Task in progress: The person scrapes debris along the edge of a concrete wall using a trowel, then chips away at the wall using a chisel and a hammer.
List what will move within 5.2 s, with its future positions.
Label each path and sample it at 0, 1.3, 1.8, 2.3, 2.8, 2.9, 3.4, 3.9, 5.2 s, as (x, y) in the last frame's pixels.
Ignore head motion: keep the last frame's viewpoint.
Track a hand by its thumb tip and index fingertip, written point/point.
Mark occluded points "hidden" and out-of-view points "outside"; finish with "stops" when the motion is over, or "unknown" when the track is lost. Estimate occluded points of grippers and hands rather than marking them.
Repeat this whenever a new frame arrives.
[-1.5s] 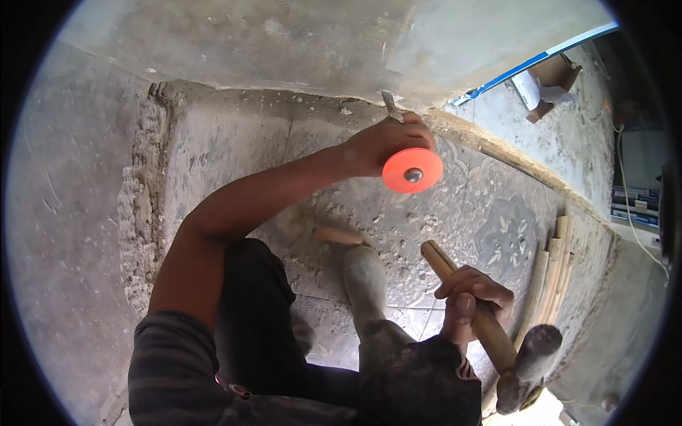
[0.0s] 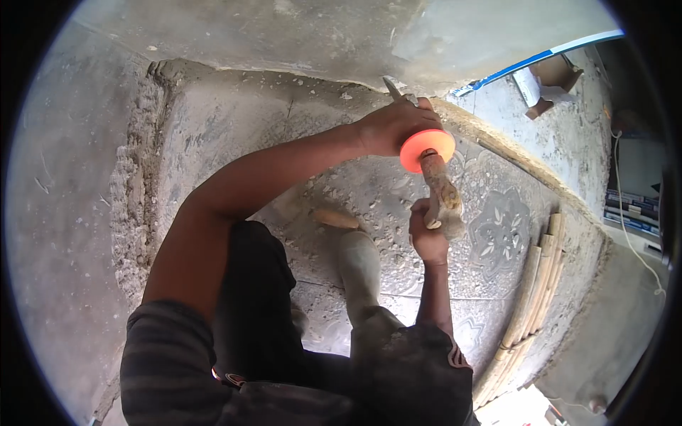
chisel with orange hand guard: (420, 135) (427, 136) (428, 136) (428, 131) (420, 138) (422, 136) (423, 135) (423, 129) (383, 149)
hammer with wooden handle: (440, 200) (514, 286) (490, 285) (443, 197) (496, 230) (529, 299) (492, 287) (443, 199) (490, 282)
left hand: (424, 148)/(436, 138) (433, 143)/(439, 133) (432, 144)/(442, 132) (435, 142)/(441, 131) (426, 146)/(435, 134) (425, 147)/(433, 135) (426, 144)/(437, 133) (432, 140)/(443, 127) (389, 156)/(399, 148)
right hand: (421, 218)/(423, 214) (469, 244)/(475, 244) (461, 235)/(466, 236) (419, 211)/(423, 206) (453, 227)/(460, 225) (488, 248)/(497, 251) (462, 236)/(465, 234) (421, 210)/(422, 206) (460, 245)/(467, 249)

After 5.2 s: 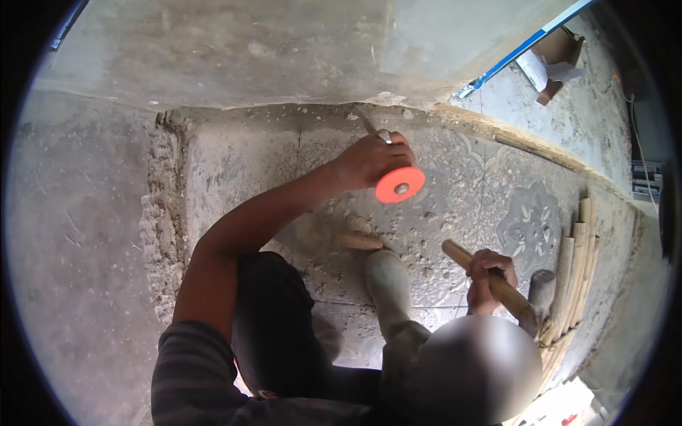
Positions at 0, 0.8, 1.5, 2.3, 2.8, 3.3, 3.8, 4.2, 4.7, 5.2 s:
chisel with orange hand guard: (391, 170) (398, 197) (422, 196) (418, 170) (428, 186) (435, 183) (415, 176) (379, 188) (378, 204) (383, 200)
hammer with wooden handle: (510, 296) (429, 255) (445, 266) (488, 305) (476, 319) (466, 328) (495, 296) (445, 255) (423, 246) (419, 225)
left hand: (398, 176)/(406, 167) (392, 201)/(407, 192) (427, 204)/(440, 202) (423, 179)/(435, 174) (436, 191)/(444, 191) (443, 189)/(449, 186) (415, 178)/(423, 168) (404, 165)/(396, 170) (396, 187)/(394, 182) (401, 184)/(396, 185)
right hand: (478, 261)/(485, 264) (420, 274)/(428, 270) (428, 272)/(431, 278) (466, 266)/(469, 263) (459, 287)/(465, 283) (447, 271)/(448, 270) (459, 273)/(461, 268) (426, 267)/(430, 268) (416, 260)/(424, 255) (413, 237)/(424, 225)

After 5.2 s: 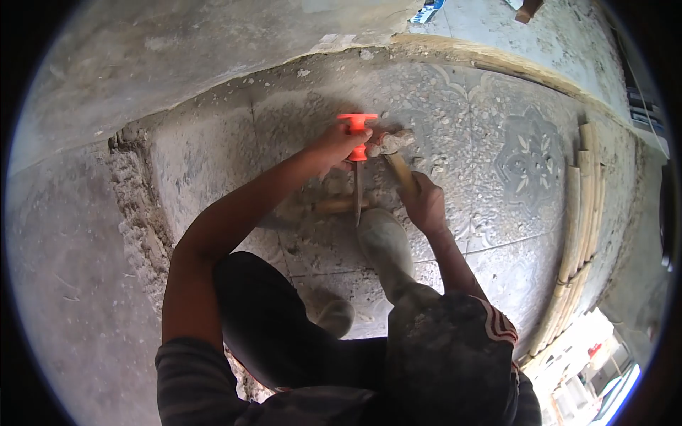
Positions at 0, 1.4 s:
chisel with orange hand guard: (357, 155) (350, 140)
left hand: (373, 134)/(369, 136) (359, 122)/(352, 122)
right hand: (400, 190)/(411, 173) (415, 215)/(422, 202)

